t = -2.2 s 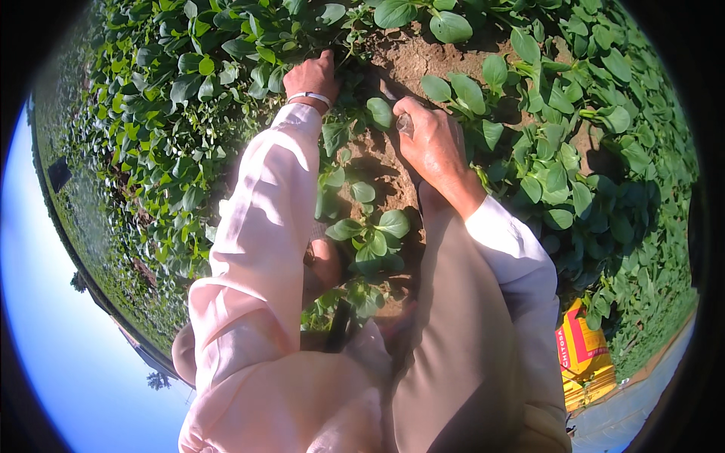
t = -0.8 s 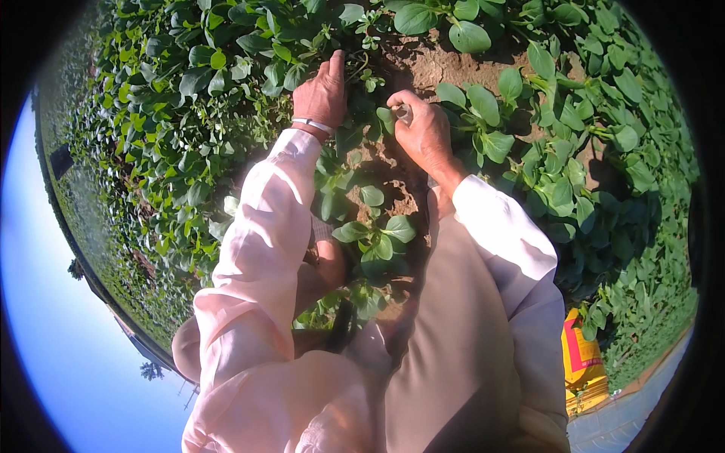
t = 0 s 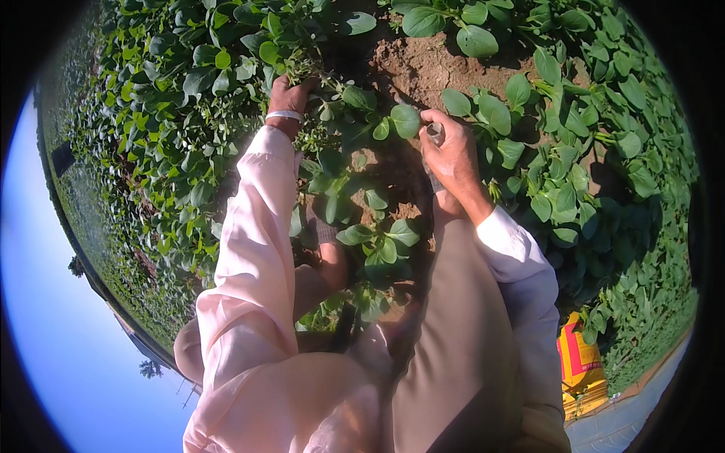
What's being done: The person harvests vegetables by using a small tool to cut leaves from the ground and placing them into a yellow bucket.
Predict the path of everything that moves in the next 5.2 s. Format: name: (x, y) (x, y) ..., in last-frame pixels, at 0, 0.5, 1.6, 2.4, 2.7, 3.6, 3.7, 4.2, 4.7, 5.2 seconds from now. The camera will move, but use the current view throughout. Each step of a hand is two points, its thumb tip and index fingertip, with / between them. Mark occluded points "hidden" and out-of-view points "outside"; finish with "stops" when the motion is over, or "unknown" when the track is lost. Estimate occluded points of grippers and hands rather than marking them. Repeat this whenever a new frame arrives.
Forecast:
small metal weeding knife: (428, 127) (431, 155) (386, 89) (398, 93) (368, 63) (412, 122) (413, 131) (400, 109) (413, 108) (380, 141)
bunch of small-leaved greens: (312, 85) (286, 101) (311, 57) (321, 106) (334, 106) (340, 108) (352, 100) (358, 102) (394, 167) (317, 163)
left hand: (312, 80)/(309, 74) (280, 116)/(269, 102) (309, 48)/(301, 40) (315, 106)/(316, 90) (318, 125)/(313, 96) (338, 117)/(333, 98) (345, 116)/(336, 92) (347, 106)/(340, 95) (382, 183)/(387, 160) (307, 176)/(296, 170)
right hand: (420, 134)/(420, 120) (430, 160)/(427, 143) (386, 102)/(385, 91) (416, 119)/(413, 106) (375, 81)/(374, 71) (439, 154)/(431, 136) (431, 152)/(424, 134) (417, 138)/(415, 126) (437, 139)/(432, 122) (405, 162)/(395, 148)

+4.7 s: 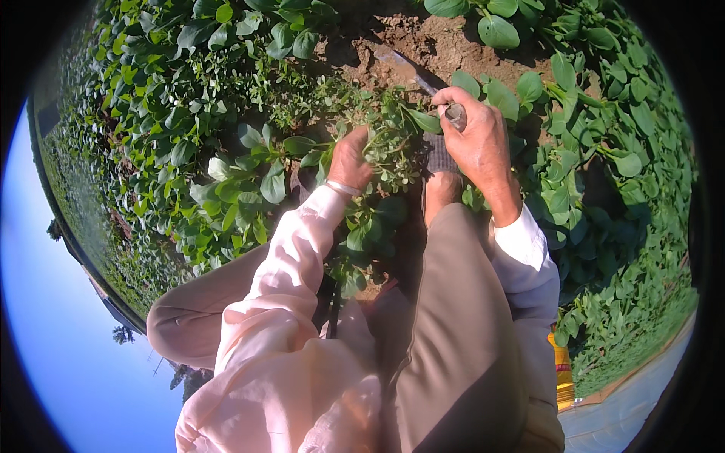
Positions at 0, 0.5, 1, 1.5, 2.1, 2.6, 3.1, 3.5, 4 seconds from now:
small metal weeding knife: (424, 84) (382, 113) (381, 115) (389, 112) (338, 128) (334, 124) (332, 138) (314, 123) (321, 138)
bunch of small-leaved greens: (391, 142) (310, 128) (321, 105) (300, 83) (264, 149) (290, 110) (278, 125) (272, 120) (271, 126)
left hand: (376, 156)/(384, 133) (298, 140)/(286, 133) (308, 111)/(296, 93) (292, 87)/(282, 75) (253, 144)/(257, 138) (283, 123)/(278, 107) (264, 131)/(259, 124) (258, 129)/(265, 123) (260, 134)/(265, 127)
right hand: (443, 119)/(441, 102) (405, 138)/(397, 122) (394, 124)/(387, 115) (400, 123)/(396, 114) (363, 143)/(357, 134) (341, 134)/(335, 122) (336, 144)/(328, 137) (324, 133)/(316, 122) (332, 141)/(323, 134)

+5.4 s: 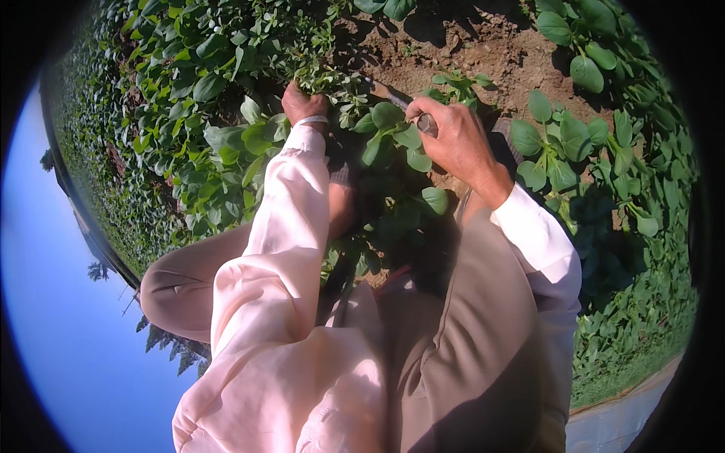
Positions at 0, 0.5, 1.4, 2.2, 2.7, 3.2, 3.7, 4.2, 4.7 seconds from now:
small metal weeding knife: (401, 103) (473, 110) (348, 56) (332, 52) (304, 38) (457, 29) (439, 38) (434, 40) (438, 33)
bunch of small-leaved greens: (328, 79) (414, 51) (273, 40) (281, 45) (281, 13) (308, 49) (391, 8) (399, 7) (400, 6)
left hand: (310, 90)/(306, 78) (398, 61)/(401, 33) (259, 45)/(257, 43) (272, 61)/(274, 45) (279, 26)/(276, 23) (319, 52)/(316, 45) (356, 22)/(357, 9) (361, 17)/(358, 3) (364, 8)/outside
right hand: (425, 130)/(419, 115) (481, 130)/(480, 115) (365, 74)/(358, 61) (340, 57)/(333, 49) (317, 46)/(315, 40) (465, 48)/(463, 44) (446, 60)/(444, 44) (443, 61)/(441, 48) (443, 50)/(442, 40)

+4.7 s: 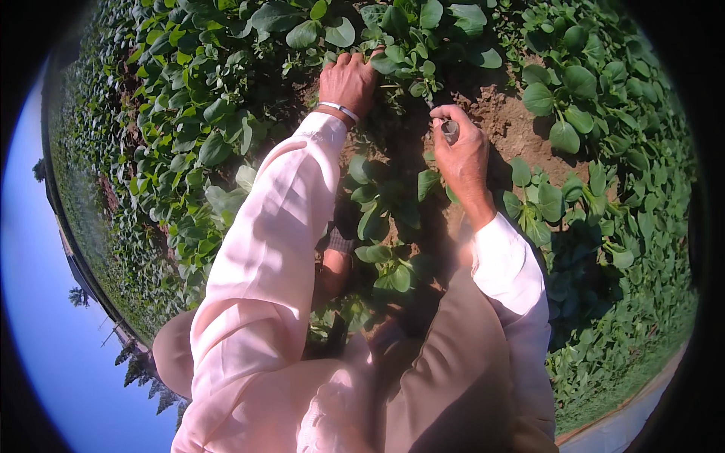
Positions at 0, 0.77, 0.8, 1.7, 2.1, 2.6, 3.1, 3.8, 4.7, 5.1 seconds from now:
small metal weeding knife: (434, 110) (442, 112) (449, 120) (348, 83) (353, 84) (348, 86) (319, 67) (308, 78) (516, 215) (504, 353)
bunch of small-leaved greens: (399, 77) (399, 123) (409, 130) (330, 69) (331, 72) (319, 73) (300, 77) (294, 74) (306, 76) (670, 226)
left hand: (365, 77)/(378, 53) (366, 145)/(379, 117) (369, 147)/(385, 117) (303, 72)/(304, 68) (296, 79)/(300, 66) (278, 80)/(287, 69) (262, 78)/(263, 67) (261, 83)/(263, 69) (287, 82)/(293, 71) unknown
right hand: (438, 126)/(437, 117) (452, 131)/(451, 124) (454, 134)/(454, 128) (347, 85)/(344, 78) (362, 97)/(359, 89) (349, 95)/(342, 85) (316, 71)/(313, 67) (312, 79)/(309, 74) (516, 249)/(514, 243) (491, 366)/(493, 359)

